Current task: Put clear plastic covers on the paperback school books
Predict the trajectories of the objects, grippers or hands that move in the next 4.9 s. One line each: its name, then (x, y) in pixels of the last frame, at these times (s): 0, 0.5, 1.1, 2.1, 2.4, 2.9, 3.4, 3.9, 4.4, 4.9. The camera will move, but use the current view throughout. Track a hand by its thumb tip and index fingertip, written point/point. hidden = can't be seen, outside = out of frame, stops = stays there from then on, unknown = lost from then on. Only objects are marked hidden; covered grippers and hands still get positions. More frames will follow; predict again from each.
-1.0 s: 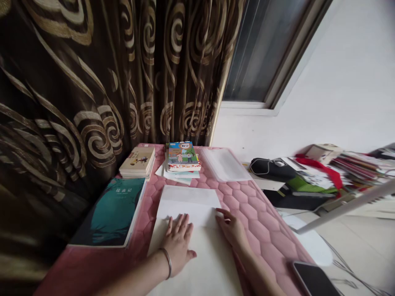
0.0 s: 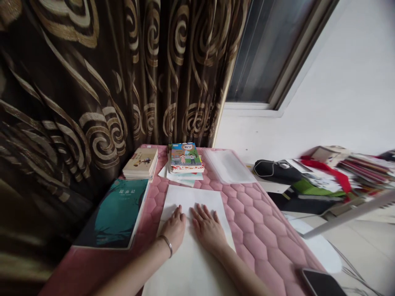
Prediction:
left hand: (181, 222)/(185, 216) (190, 209)/(187, 196) (194, 202)/(192, 190) (184, 199)/(183, 187) (179, 198)/(173, 187) (185, 198)/(183, 187) (192, 200)/(193, 189) (179, 199)/(172, 189) (171, 215)/(167, 205) (171, 215)/(168, 205)
right hand: (194, 219)/(191, 208) (196, 219)/(191, 209) (206, 210)/(203, 202) (202, 199)/(210, 191) (208, 199)/(216, 193) (203, 197)/(212, 190) (195, 197)/(202, 190) (208, 200)/(217, 192) (176, 200)/(183, 196) (169, 185)/(176, 186)

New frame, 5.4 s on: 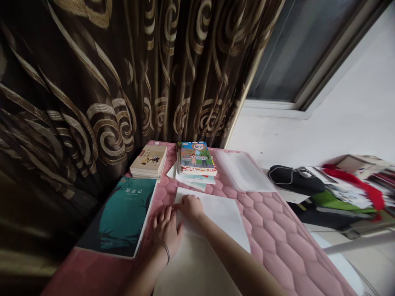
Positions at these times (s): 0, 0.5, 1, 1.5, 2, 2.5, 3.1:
left hand: (179, 222)/(176, 209) (179, 220)/(175, 209) (187, 223)/(183, 210) (254, 245)/(237, 220) (253, 243)/(239, 222) (255, 247)/(238, 222) (237, 224)/(228, 212)
right hand: (174, 202)/(182, 205) (180, 189)/(182, 188) (229, 226)/(222, 216) (238, 216)/(243, 217) (233, 196)/(239, 201) (235, 213)/(243, 213) (236, 200)/(234, 197)

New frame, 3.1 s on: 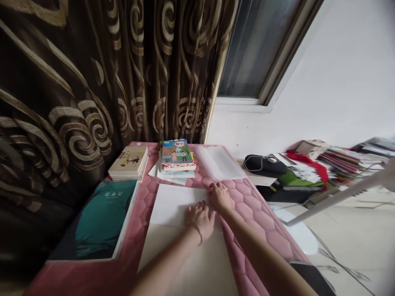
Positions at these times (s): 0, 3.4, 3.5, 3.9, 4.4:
cream and green paperback in clear plastic cover: (184, 236) hidden hidden (178, 224) (179, 225)
left hand: (211, 211)/(205, 202) (155, 216)/(157, 215) (153, 215)/(156, 212) (153, 214)/(156, 207) (151, 222)/(159, 207)

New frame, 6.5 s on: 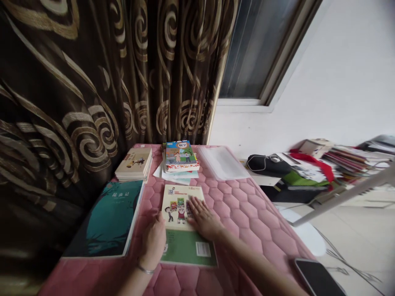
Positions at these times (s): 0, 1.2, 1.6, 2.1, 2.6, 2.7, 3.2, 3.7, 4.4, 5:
cream and green paperback in clear plastic cover: (186, 224) (186, 224) (186, 224) (186, 224) (186, 224) (186, 224) (183, 223) (176, 219) (190, 225) (194, 225)
left hand: (158, 220)/(161, 219) (174, 207)/(179, 199) (179, 199)/(175, 188) (173, 225)/(174, 208) (163, 245)/(164, 225) (160, 240)/(162, 226) (168, 221)/(164, 223) (197, 213)/(197, 208) (166, 202)/(164, 203) (167, 206)/(169, 196)
right hand: (188, 219)/(187, 201) (182, 198)/(180, 186) (184, 196)/(188, 186) (180, 216)/(184, 202) (200, 250)/(202, 227) (200, 249)/(201, 226) (189, 241)/(190, 223) (200, 187)/(180, 191) (207, 203)/(207, 212) (211, 202)/(209, 209)

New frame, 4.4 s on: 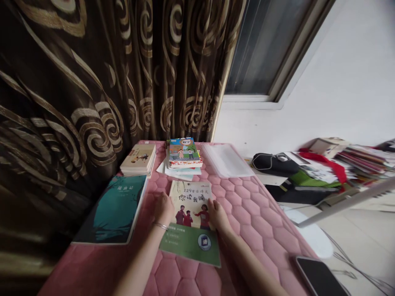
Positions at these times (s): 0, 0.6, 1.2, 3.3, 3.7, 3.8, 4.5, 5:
cream and green paperback in clear plastic cover: (191, 220) (195, 220) (195, 220) (195, 219) (198, 221) (197, 218) (194, 199) (194, 198)
left hand: (169, 197)/(167, 197) (170, 201)/(172, 191) (192, 212)/(191, 197) (173, 208)/(173, 204) (173, 203)/(173, 202) (171, 200)/(171, 196) (174, 187)/(175, 183) (172, 200)/(177, 193)
right hand: (209, 199)/(209, 208) (213, 198)/(211, 205) (197, 216)/(196, 203) (212, 206)/(213, 210) (214, 203)/(213, 212) (215, 202)/(214, 209) (210, 190)/(212, 190) (210, 197)/(207, 191)

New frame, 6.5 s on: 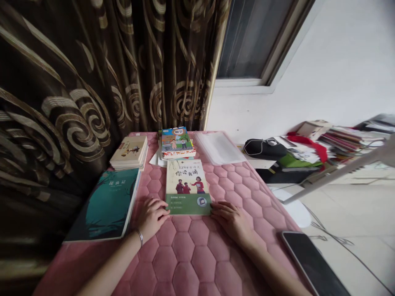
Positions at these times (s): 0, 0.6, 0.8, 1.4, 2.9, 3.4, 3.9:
cream and green paperback in clear plastic cover: (187, 187) (187, 187) (187, 187) (187, 187) (184, 196) (186, 191) (187, 186)
left hand: (168, 212)/(169, 216) (181, 215)/(184, 215) (181, 212)/(184, 216) (167, 214)/(169, 216) (150, 206)/(151, 193) (154, 199)/(156, 191) (156, 192)/(160, 189)
right hand: (214, 213)/(209, 213) (194, 216)/(192, 214) (188, 213)/(186, 215) (219, 214)/(210, 212) (219, 185)/(220, 182) (219, 197)/(213, 194) (216, 194)/(212, 190)

